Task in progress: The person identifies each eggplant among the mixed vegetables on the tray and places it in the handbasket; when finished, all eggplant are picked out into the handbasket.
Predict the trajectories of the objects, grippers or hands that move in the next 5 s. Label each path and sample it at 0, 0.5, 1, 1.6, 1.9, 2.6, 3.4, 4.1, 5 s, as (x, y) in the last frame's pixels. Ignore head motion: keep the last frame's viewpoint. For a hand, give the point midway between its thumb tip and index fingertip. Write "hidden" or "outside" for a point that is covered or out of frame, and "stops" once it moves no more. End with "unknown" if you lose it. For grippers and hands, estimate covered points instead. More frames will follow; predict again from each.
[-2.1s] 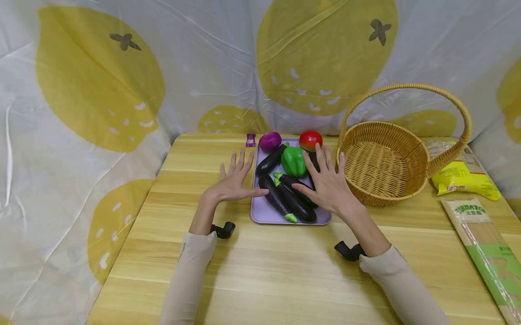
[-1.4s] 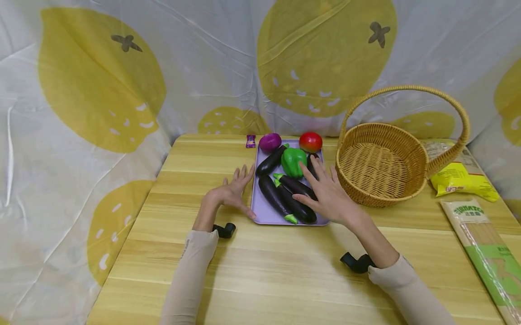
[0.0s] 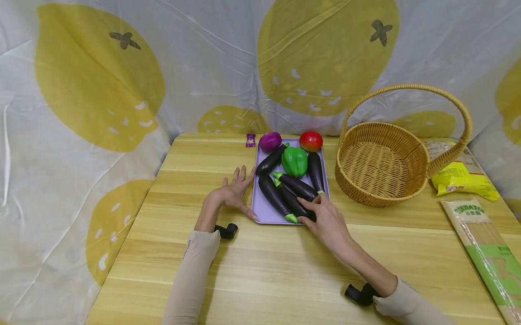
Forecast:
dark purple eggplant: (296, 202) (298, 197) (324, 170) (373, 149) (382, 153) (384, 150) (383, 152) stops
right hand: (293, 208) (299, 204) (330, 175) (383, 148) (391, 151) (390, 148) (387, 150) (382, 157) (354, 156)

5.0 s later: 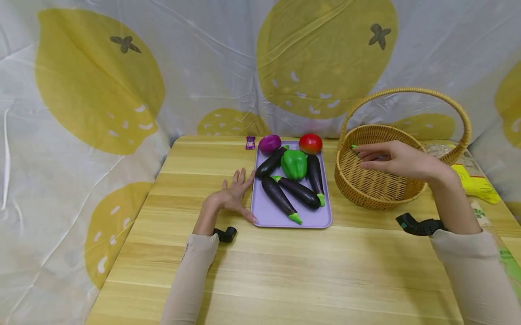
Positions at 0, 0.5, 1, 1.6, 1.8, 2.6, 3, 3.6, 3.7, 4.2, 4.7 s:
dark purple eggplant: (299, 191) (299, 191) (299, 191) (297, 191) (297, 191) (321, 176) (358, 155) (384, 163) (384, 161) (378, 161) (377, 163)
right hand: (354, 159) (304, 189) (294, 195) (293, 192) (293, 192) (320, 175) (360, 153) (385, 158) (384, 157) (377, 157) (376, 162)

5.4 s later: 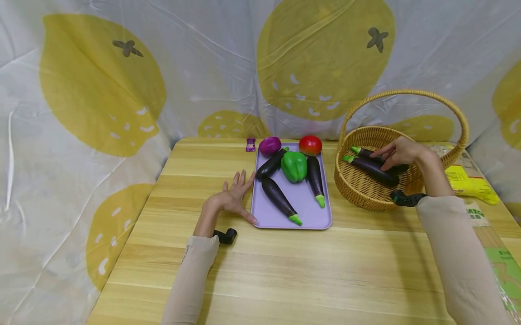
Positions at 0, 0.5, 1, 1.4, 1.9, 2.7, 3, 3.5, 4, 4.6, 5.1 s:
dark purple eggplant: (279, 200) (279, 200) (279, 200) (279, 200) (279, 200) (280, 202) (286, 201) (311, 183) (358, 161) (373, 165) (368, 171)
right hand: (373, 164) (362, 155) (317, 179) (284, 195) (274, 194) (268, 195) (274, 196) (299, 178) (347, 153) (360, 156) (355, 164)

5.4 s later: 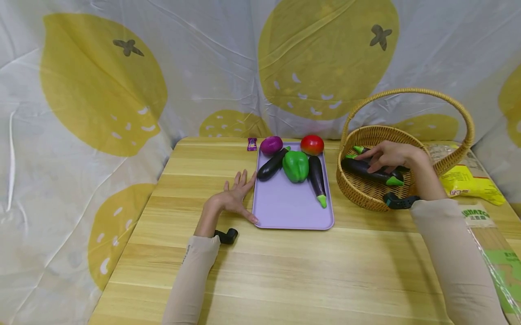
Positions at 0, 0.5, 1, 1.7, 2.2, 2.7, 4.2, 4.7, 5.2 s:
right hand: (357, 165) (359, 163) (360, 165) (361, 161) (336, 154) (314, 171) (311, 171) (313, 170) (316, 165)

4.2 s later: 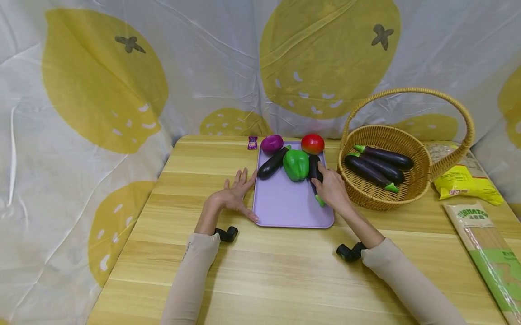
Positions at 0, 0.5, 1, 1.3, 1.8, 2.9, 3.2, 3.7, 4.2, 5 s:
dark purple eggplant: (316, 178) (316, 177) (320, 174) (334, 163) (359, 155) (380, 152) stops
right hand: (312, 169) (314, 169) (317, 164) (328, 154) (351, 146) (374, 146) (373, 147) (372, 146) (371, 141) (286, 159)

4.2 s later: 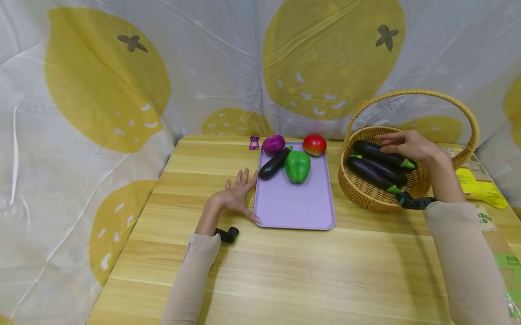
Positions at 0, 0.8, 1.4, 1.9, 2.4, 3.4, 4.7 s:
dark purple eggplant: (275, 163) (275, 163) (275, 163) (274, 164) (273, 165) (275, 159) (369, 158)
right hand: (374, 143) (287, 160) (264, 166) (262, 168) (262, 171) (260, 163) (347, 147)

